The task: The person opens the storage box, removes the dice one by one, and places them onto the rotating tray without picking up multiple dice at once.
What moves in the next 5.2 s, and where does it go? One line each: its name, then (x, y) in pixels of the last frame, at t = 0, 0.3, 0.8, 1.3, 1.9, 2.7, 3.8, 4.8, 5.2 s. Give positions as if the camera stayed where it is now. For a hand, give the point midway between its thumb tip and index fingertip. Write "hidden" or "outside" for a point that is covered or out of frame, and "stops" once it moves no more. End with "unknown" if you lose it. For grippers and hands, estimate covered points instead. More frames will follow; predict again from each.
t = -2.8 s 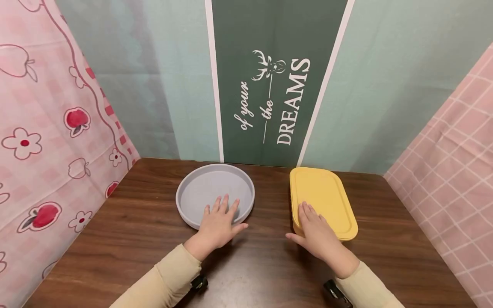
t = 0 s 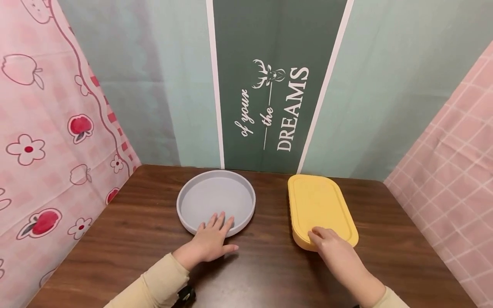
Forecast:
yellow box lid: (322, 210) (322, 211) (321, 209) (321, 208) (324, 205) (331, 198) (345, 184) (378, 203) (383, 208)
right hand: (320, 242) (322, 244) (321, 244) (320, 245) (325, 231) (342, 212) (384, 202) (426, 216) (430, 227)

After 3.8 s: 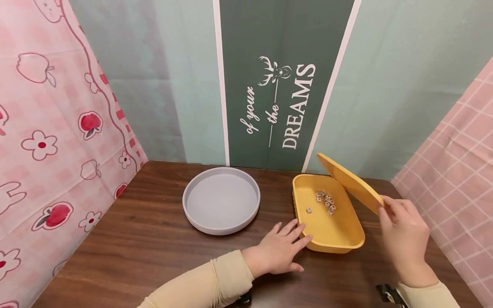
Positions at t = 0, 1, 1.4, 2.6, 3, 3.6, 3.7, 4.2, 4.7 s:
yellow box lid: (351, 183) (385, 202) (389, 208) (395, 219) (391, 219) (385, 221) stops
right hand: (391, 202) (434, 217) (439, 228) (440, 246) unknown

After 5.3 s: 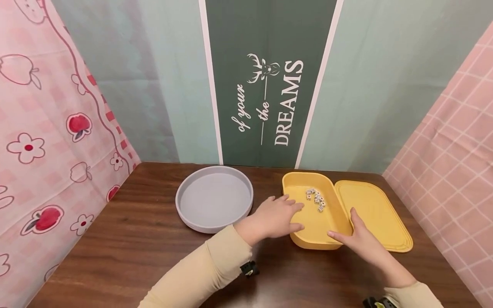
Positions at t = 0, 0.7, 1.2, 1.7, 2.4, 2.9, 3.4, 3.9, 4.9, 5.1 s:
small white die: (300, 208) (300, 208) (300, 208) (300, 208) (300, 208) (301, 206) (303, 204) (305, 202) (288, 195) (278, 192)
left hand: (311, 220) (316, 195) (316, 179) (311, 178) (308, 202) (309, 207) (304, 207) (310, 206) (293, 199) (283, 195)
right hand: (350, 221) (345, 227) stops

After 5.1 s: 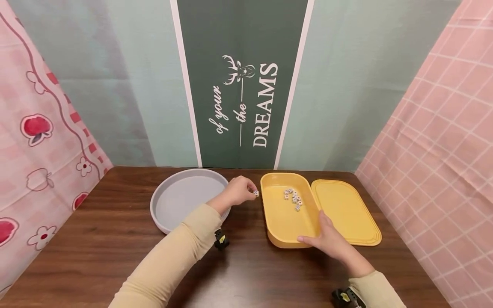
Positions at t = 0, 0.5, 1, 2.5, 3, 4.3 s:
small white die: (256, 193) (232, 190) (209, 188) (185, 193) stops
left hand: (261, 196) (235, 194) (212, 192) (186, 194) (185, 194) (186, 189)

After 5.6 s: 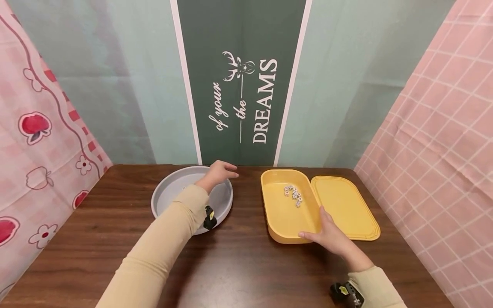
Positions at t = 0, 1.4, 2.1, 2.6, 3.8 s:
left hand: (241, 173) (282, 174) (293, 177) (298, 176) (293, 183)

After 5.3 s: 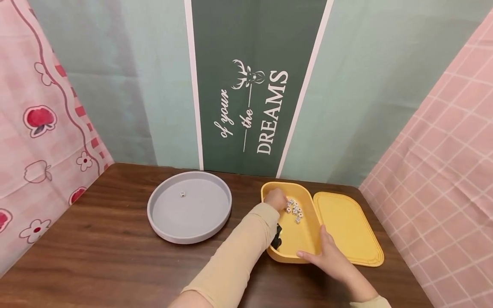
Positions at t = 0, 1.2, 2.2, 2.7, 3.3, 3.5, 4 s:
small white die: hidden (292, 197) (278, 193) (275, 191) (269, 188) (266, 185) (257, 186)
left hand: (291, 208) (294, 197) (282, 196) (279, 194) (274, 191) (272, 189) (261, 190)

